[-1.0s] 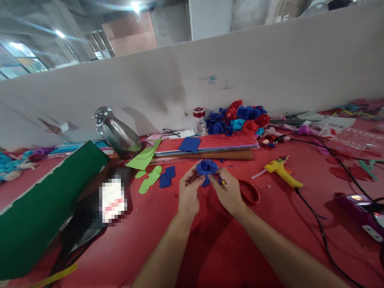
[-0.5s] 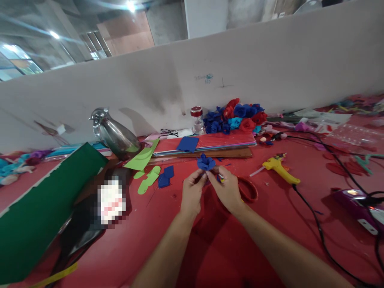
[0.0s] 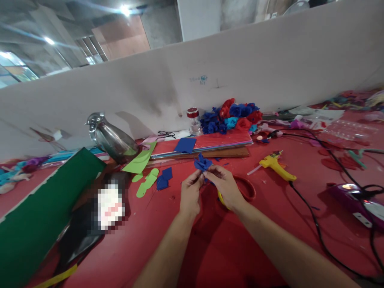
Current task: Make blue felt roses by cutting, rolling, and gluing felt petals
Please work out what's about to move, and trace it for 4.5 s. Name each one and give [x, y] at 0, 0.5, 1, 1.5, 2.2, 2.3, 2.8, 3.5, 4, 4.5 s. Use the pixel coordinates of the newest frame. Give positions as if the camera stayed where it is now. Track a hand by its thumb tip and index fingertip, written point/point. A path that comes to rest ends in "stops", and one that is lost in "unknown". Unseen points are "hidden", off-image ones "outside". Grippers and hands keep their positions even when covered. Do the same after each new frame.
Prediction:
scissors with yellow and red handles: [221, 189] [221, 180] [221, 181] [221, 181] [221, 181] [221, 181] [224, 179] [222, 190] [221, 185] [220, 183]
left hand: [208, 175]/[206, 169] [208, 175]/[205, 170] [206, 174]/[204, 172] [202, 172]/[199, 172] [203, 174]/[202, 172] [203, 174]/[202, 172] [204, 173]/[200, 172] [205, 175]/[202, 175] [206, 175]/[204, 178] [196, 170]/[197, 171]
right hand: [204, 173]/[205, 172] [206, 172]/[205, 175] [207, 173]/[205, 177] [209, 173]/[209, 176] [210, 173]/[209, 171] [209, 173]/[209, 171] [216, 174]/[212, 172] [202, 174]/[200, 172] [203, 174]/[200, 175] [207, 176]/[202, 177]

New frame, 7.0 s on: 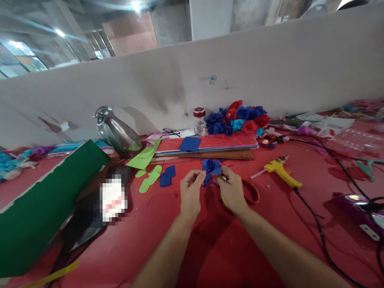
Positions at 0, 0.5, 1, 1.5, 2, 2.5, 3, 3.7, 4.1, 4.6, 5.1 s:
left hand: [206, 172]/[206, 177] [214, 176]/[209, 177] [206, 171]/[204, 178] [203, 173]/[203, 172] [212, 176]/[208, 178] [208, 172]/[206, 173] [207, 173]/[207, 173] [207, 175]/[208, 172] [207, 174]/[209, 173] stops
right hand: [214, 174]/[210, 172] [215, 175]/[210, 172] [212, 174]/[209, 174] [208, 174]/[206, 172] [211, 175]/[208, 176] [217, 165]/[212, 172] stops

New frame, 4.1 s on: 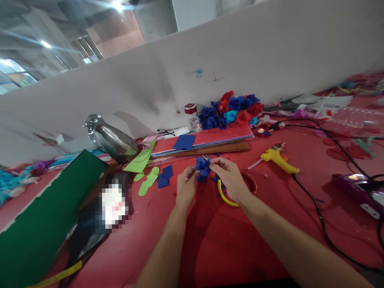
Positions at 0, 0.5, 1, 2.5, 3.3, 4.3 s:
left hand: [201, 170]/[204, 169] [202, 170]/[205, 169] [204, 171]/[207, 169] [207, 174]/[210, 176] [203, 173]/[206, 174] [204, 173]/[205, 170]

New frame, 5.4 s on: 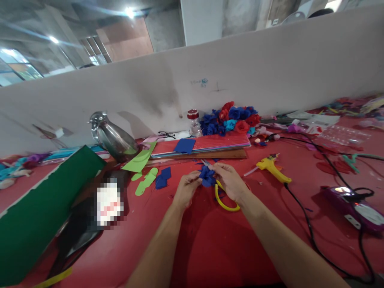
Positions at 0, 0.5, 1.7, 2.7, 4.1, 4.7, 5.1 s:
blue felt rose: [207, 176] [203, 173] [203, 174] [201, 166] [198, 174] [198, 178] [197, 179]
left hand: [206, 179]/[208, 180] [203, 178]/[204, 175] [205, 179]/[203, 177] [203, 175]/[199, 168] [192, 172]/[191, 173] [194, 171]/[191, 176] [188, 165]/[192, 177]
right hand: [208, 165]/[214, 173] [206, 169]/[208, 172] [207, 169]/[210, 172] [198, 175]/[197, 172] [200, 179]/[198, 182] [196, 182]/[198, 187] [196, 183]/[199, 189]

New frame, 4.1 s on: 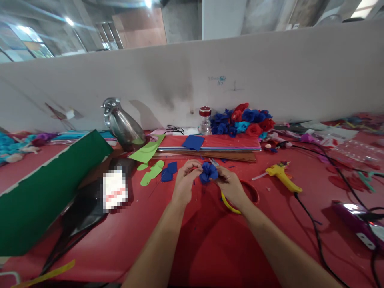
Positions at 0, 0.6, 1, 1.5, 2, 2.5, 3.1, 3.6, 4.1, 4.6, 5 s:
left hand: [203, 168]/[201, 170] [205, 168]/[202, 173] [201, 161]/[202, 173] [193, 156]/[202, 165] [203, 166]/[204, 166] [209, 172]/[209, 169] [210, 177]/[212, 176] [211, 169]/[209, 161] [208, 167]/[208, 162] [208, 169]/[206, 162] [210, 170]/[207, 163]
right hand: [209, 177]/[207, 179] [206, 179]/[207, 184] [205, 180]/[208, 186] [206, 179]/[208, 185] [209, 176]/[208, 177] [211, 174]/[210, 171] [218, 166]/[216, 169] [216, 167]/[213, 169] [215, 168]/[212, 167] [216, 167]/[215, 165] [213, 171]/[214, 171]

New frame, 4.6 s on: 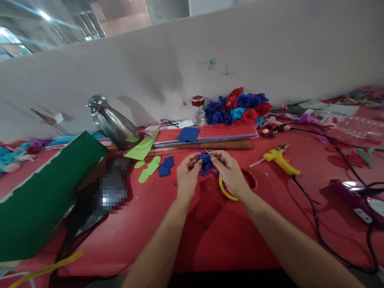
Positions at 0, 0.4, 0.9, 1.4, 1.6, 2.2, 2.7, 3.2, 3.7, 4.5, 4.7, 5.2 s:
left hand: [203, 160]/[201, 154] [204, 161]/[202, 154] [201, 158]/[200, 154] [209, 166]/[208, 162] [208, 165]/[210, 165] [206, 163]/[206, 161] [203, 161]/[205, 161] [201, 162]/[202, 162] [200, 163]/[201, 163] [201, 162]/[202, 162] [198, 161]/[200, 161] [201, 164]/[205, 156]
right hand: [210, 158]/[210, 155] [207, 162]/[210, 162] [209, 160]/[211, 162] [215, 157]/[217, 158] [214, 157]/[214, 157] [207, 163]/[206, 165] [215, 166]/[207, 165] [213, 164]/[206, 165] [213, 164]/[206, 165] [212, 167]/[206, 167] stops

